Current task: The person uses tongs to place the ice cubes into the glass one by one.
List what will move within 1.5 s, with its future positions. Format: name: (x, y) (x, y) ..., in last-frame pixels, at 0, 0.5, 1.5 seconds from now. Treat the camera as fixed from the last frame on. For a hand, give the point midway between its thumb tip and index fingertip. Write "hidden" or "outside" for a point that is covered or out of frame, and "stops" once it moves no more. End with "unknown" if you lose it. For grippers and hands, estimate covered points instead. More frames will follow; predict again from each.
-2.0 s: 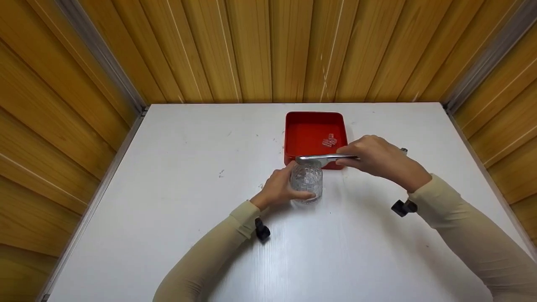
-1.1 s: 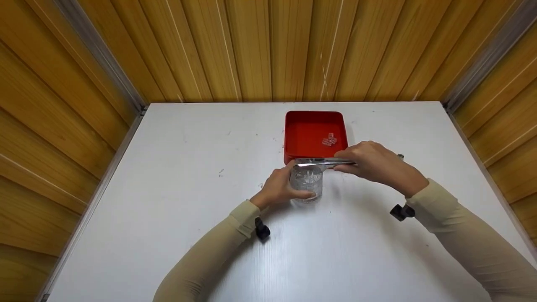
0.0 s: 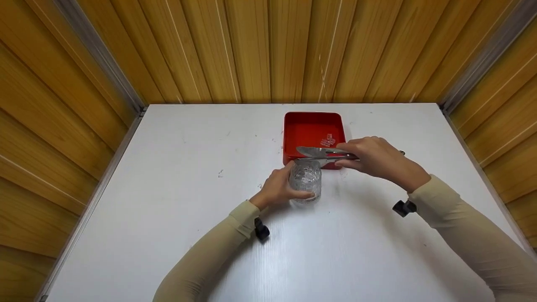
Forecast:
metal tongs: (333, 154) (337, 141) (339, 129)
right hand: (342, 165) (347, 151) (351, 138)

